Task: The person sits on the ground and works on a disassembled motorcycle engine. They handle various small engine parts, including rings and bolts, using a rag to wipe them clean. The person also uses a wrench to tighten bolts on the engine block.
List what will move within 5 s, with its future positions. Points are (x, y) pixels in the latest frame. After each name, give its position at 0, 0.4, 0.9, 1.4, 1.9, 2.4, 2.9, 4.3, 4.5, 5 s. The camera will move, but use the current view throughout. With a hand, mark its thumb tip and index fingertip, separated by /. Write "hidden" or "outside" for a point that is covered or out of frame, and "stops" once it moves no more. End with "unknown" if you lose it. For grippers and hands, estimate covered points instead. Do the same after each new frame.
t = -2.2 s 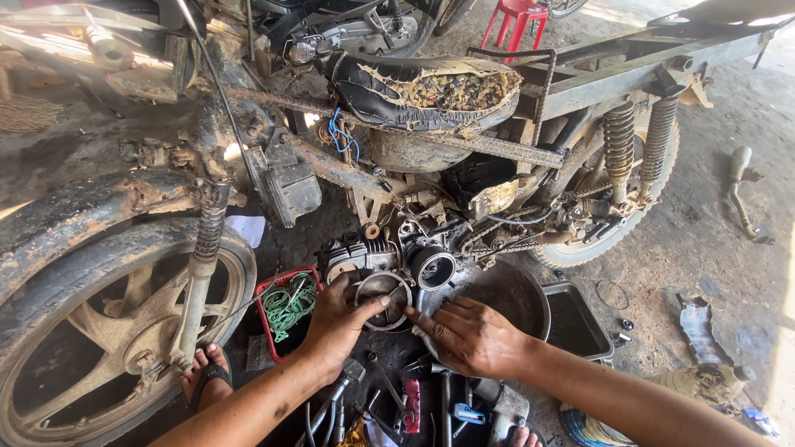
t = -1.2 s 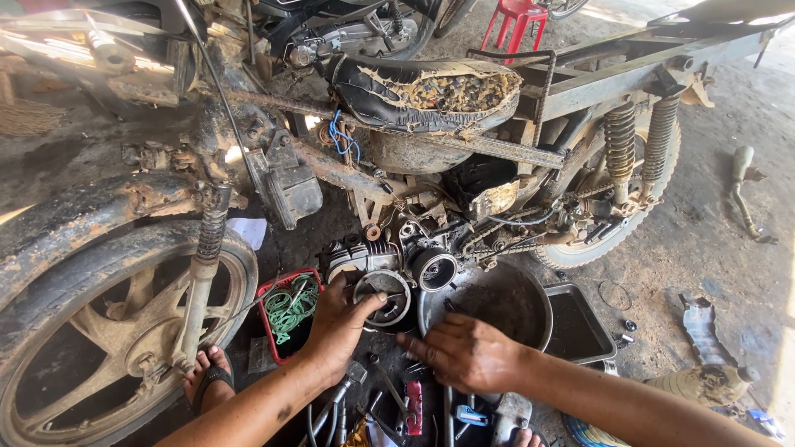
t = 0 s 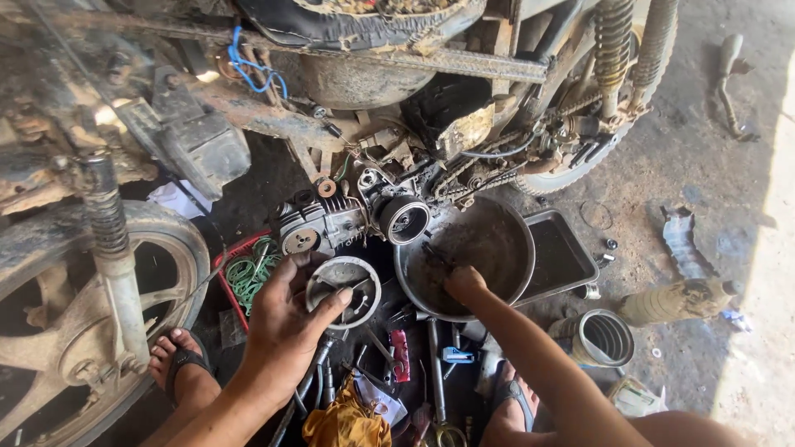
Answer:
round metal engine cover: (343, 292) (328, 291) (339, 323) (333, 351) (325, 365) (333, 390) (319, 370) (306, 385) stops
long thin bolt: hidden hidden hidden hidden (385, 324) (370, 320) (351, 315) (348, 322) (350, 325) (344, 329)
small metal lever with shaft: hidden hidden hidden hidden (403, 304) (371, 331) (434, 299) (397, 365) (398, 366) (405, 337)
left hand: (347, 295)/(335, 264) (330, 295)/(319, 264) (336, 318)/(343, 299) (353, 311)/(353, 323) (361, 344)/(361, 331) (374, 375)/(373, 356) (355, 337)/(348, 332) (347, 340)/(358, 336) (347, 343)/(358, 339) (348, 344)/(349, 338)
right hand: (455, 289)/(456, 288) (451, 278)/(451, 277) (434, 250)/(446, 245) (439, 254)/(440, 252) (413, 328)/(400, 314) (390, 364)/(364, 340) (401, 250)/(407, 280) (380, 364)/(351, 331) (375, 361)/(352, 331) (381, 331)/(375, 307)

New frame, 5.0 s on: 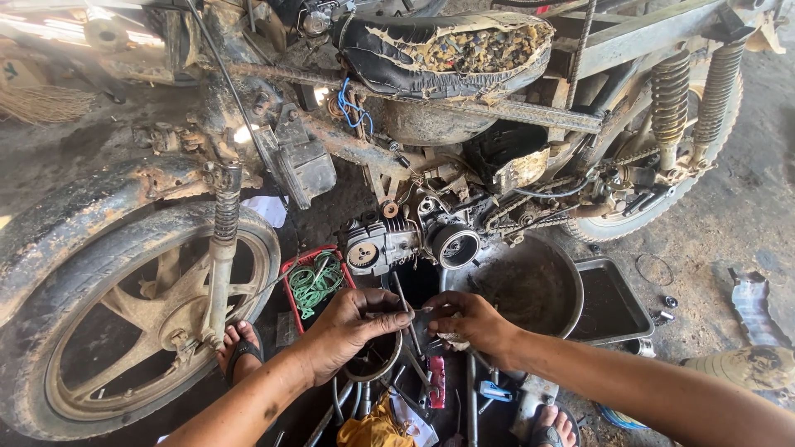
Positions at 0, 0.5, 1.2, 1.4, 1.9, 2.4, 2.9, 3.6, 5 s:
small metal lever with shaft: (451, 339) (447, 335) (444, 330) (445, 320) (446, 304) (450, 281) (444, 301) (441, 313) (435, 323)
right hand: (431, 329)/(426, 311) (421, 344)/(410, 311) (420, 349)/(413, 311) (424, 338)/(417, 303) (452, 299)/(443, 271) (456, 284)/(449, 257) (449, 306)/(449, 273) (444, 317)/(455, 292) (438, 326)/(452, 304)

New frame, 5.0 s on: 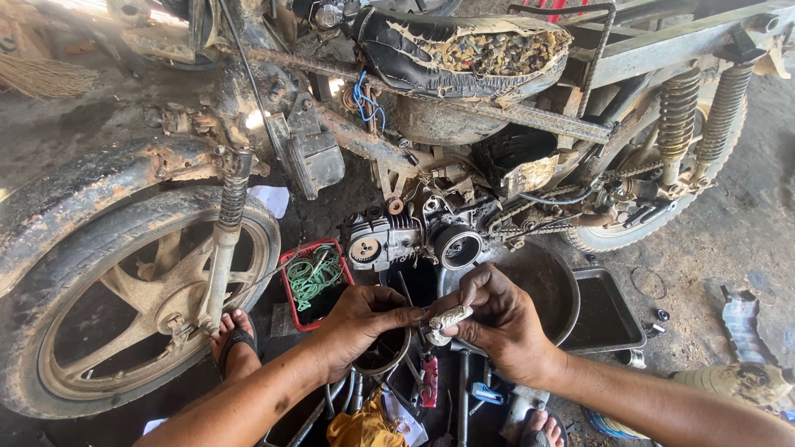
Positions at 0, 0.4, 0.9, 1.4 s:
small metal lever with shaft: (448, 323) (441, 341) (438, 347) (452, 298)
right hand: (452, 326)/(466, 305) (445, 341)/(461, 323) (443, 351)/(459, 333) (460, 303)/(462, 275)

